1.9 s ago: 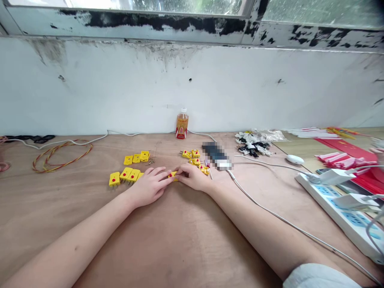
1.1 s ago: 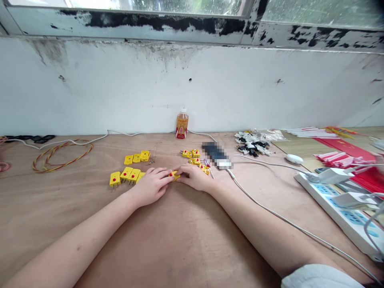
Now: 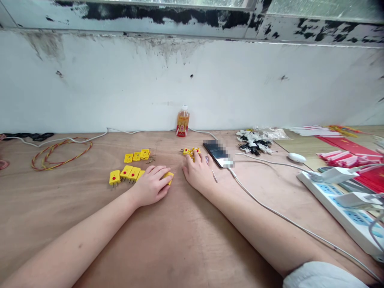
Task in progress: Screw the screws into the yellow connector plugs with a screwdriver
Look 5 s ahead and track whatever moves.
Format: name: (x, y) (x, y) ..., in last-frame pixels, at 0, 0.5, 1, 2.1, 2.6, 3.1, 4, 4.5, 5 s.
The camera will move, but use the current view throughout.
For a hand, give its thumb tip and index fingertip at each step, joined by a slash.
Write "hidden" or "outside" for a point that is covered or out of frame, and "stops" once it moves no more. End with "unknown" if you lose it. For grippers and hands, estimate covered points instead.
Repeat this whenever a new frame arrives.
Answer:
yellow connector plug: (169, 177) (163, 184) (161, 177) (160, 182) stops
yellow connector plug: (185, 165) (176, 170) (175, 172) (175, 171) (173, 173) (174, 173) (175, 173) (175, 173) (172, 178)
yellow plug cover: (128, 158) (128, 158) (128, 158) (127, 158) (155, 162) (173, 170) hidden hidden hidden
left hand: (168, 184)/(173, 179) (164, 185)/(168, 180) (164, 185)/(166, 185) (129, 161)/(125, 160) (157, 160)/(155, 159) (170, 175)/(169, 166) (167, 180)/(172, 173) (169, 182)/(172, 173) (172, 183)/(170, 173)
right hand: (184, 167)/(184, 157) (180, 172)/(174, 169) (173, 177)/(172, 175) (175, 171)/(176, 172) (175, 173)/(177, 175) (178, 175)/(173, 169) (174, 177)/(175, 174) (174, 177)/(172, 171) (178, 176)/(169, 178)

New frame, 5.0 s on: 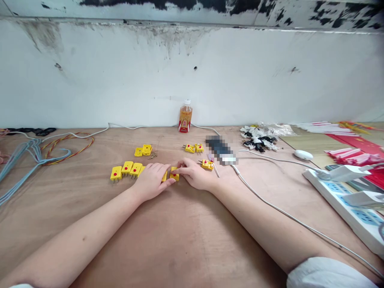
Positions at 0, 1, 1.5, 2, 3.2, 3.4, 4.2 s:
yellow connector plug: (207, 165) (189, 162) (175, 164) (179, 166) (176, 163) stops
yellow plug cover: (147, 148) (149, 150) (147, 149) (176, 161) hidden hidden hidden
left hand: (174, 179)/(172, 169) (152, 154)/(148, 148) (149, 152)/(146, 150) (174, 166)/(174, 160) (168, 169)/(170, 162) (168, 171)/(173, 164) (168, 171)/(171, 168)
right hand: (180, 172)/(171, 174) (187, 165)/(185, 161) (180, 168)/(177, 167) (181, 164)/(179, 154) (174, 168)/(170, 160) (176, 167)/(171, 160) (176, 168)/(173, 162)

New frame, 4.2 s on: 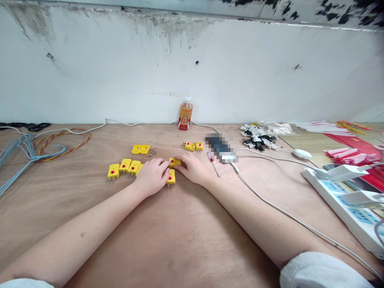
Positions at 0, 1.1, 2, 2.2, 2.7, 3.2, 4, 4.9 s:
yellow connector plug: (134, 166) (134, 166) (134, 166) (134, 166) (134, 166) (134, 166) hidden (150, 172)
yellow connector plug: (139, 170) (139, 170) (139, 170) (139, 170) (139, 170) (139, 170) (158, 174) (158, 173)
yellow connector plug: hidden hidden (154, 170) (154, 171) (154, 171) (154, 171) (167, 173) (168, 171)
yellow connector plug: hidden hidden (163, 173) (163, 173) (163, 173) (163, 173) (175, 174) (175, 171)
yellow connector plug: (175, 162) (179, 171) (179, 175) (179, 176) (179, 176) (179, 176) hidden hidden
left hand: (167, 169)/(170, 165) (165, 168)/(166, 170) (157, 172)/(154, 168) (145, 157)/(144, 160) (129, 158)/(120, 164) (127, 162)/(125, 162) (159, 170)/(163, 167) (161, 178)/(157, 170)
right hand: (175, 166)/(172, 160) (187, 169)/(174, 168) (172, 182)/(165, 168) (170, 185)/(164, 168) (170, 186)/(165, 168) (170, 186)/(165, 168) (172, 180)/(167, 167) (169, 178)/(170, 166)

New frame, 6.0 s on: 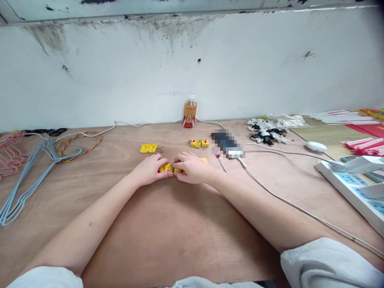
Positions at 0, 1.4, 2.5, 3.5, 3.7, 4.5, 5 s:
yellow connector plug: (160, 170) (161, 170) (162, 175) stops
yellow connector plug: (168, 168) (170, 169) (171, 175) stops
yellow connector plug: hidden (185, 168) (187, 175) stops
yellow connector plug: (204, 161) hidden hidden hidden hidden (208, 171) (208, 171)
yellow connector plug: (196, 143) (196, 143) (196, 143) (196, 143) (196, 143) (193, 143) (185, 151)
yellow plug cover: (145, 148) (145, 148) (145, 148) (145, 148) (145, 148) (144, 148) (154, 146)
left hand: (173, 173)/(168, 167) (172, 176)/(170, 166) (173, 182)/(171, 170) (171, 183)/(170, 172) (172, 183)/(171, 173) (147, 153)/(145, 150) (153, 145)/(154, 144)
right hand: (176, 173)/(173, 171) (177, 175)/(178, 164) (177, 182)/(180, 170) (177, 182)/(181, 172) (176, 181)/(184, 172) (192, 150)/(190, 145) (187, 156)/(181, 155)

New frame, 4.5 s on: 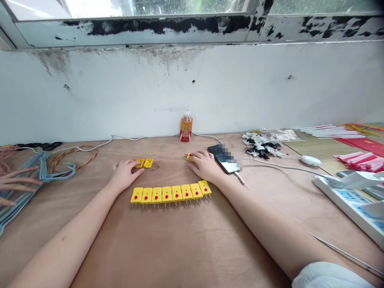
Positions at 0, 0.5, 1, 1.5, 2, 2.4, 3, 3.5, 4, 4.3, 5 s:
yellow connector plug: (190, 158) (181, 167) (178, 172) (177, 170) (178, 166) (178, 168) (178, 170) (177, 169) (175, 172) (173, 173) (171, 177)
yellow connector plug: (201, 157) (201, 157) (201, 157) (201, 157) (201, 157) (201, 157) (201, 157) (201, 157) (201, 157) (201, 157) (183, 158)
yellow plug cover: (140, 163) (150, 162) (170, 166) (171, 160) (176, 163) hidden hidden hidden hidden hidden hidden
left hand: (143, 169)/(141, 165) (148, 161)/(150, 159) (177, 167)/(172, 165) (176, 163)/(171, 161) (178, 164)/(177, 163) (168, 176)/(171, 169) (171, 176)/(175, 172) (170, 175)/(175, 174) (171, 174)/(173, 177) (173, 176)/(179, 170) (151, 168)/(149, 162)
right hand: (189, 165)/(187, 160) (184, 172)/(178, 171) (178, 170)/(175, 161) (178, 171)/(174, 163) (178, 173)/(177, 163) (179, 175)/(178, 170) (179, 177)/(180, 173) (181, 173)/(175, 170) (181, 173)/(174, 171) (188, 160)/(182, 158) (189, 163)/(184, 159)

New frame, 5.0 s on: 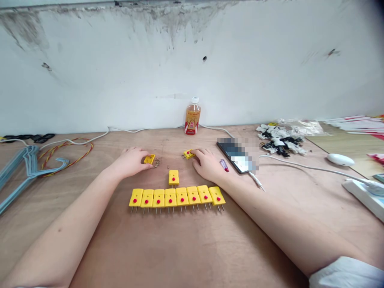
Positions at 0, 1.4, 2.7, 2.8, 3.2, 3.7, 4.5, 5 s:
yellow connector plug: (188, 154) (179, 164) (184, 163) (184, 163) (184, 164) (184, 164) (188, 173) (185, 176)
yellow plug cover: (149, 159) (175, 165) hidden hidden hidden hidden hidden hidden
left hand: (152, 164)/(150, 157) (176, 169)/(178, 160) (175, 171)/(174, 157) (175, 171)/(175, 159) (175, 170)/(181, 162) (176, 170)/(181, 164) (173, 170)/(175, 172) (173, 171)/(174, 175)
right hand: (195, 159)/(190, 154) (181, 164)/(181, 163) (185, 168)/(182, 165) (186, 168)/(183, 164) (183, 168)/(181, 165) (183, 170)/(181, 161) (194, 168)/(179, 171) (193, 175)/(178, 170)

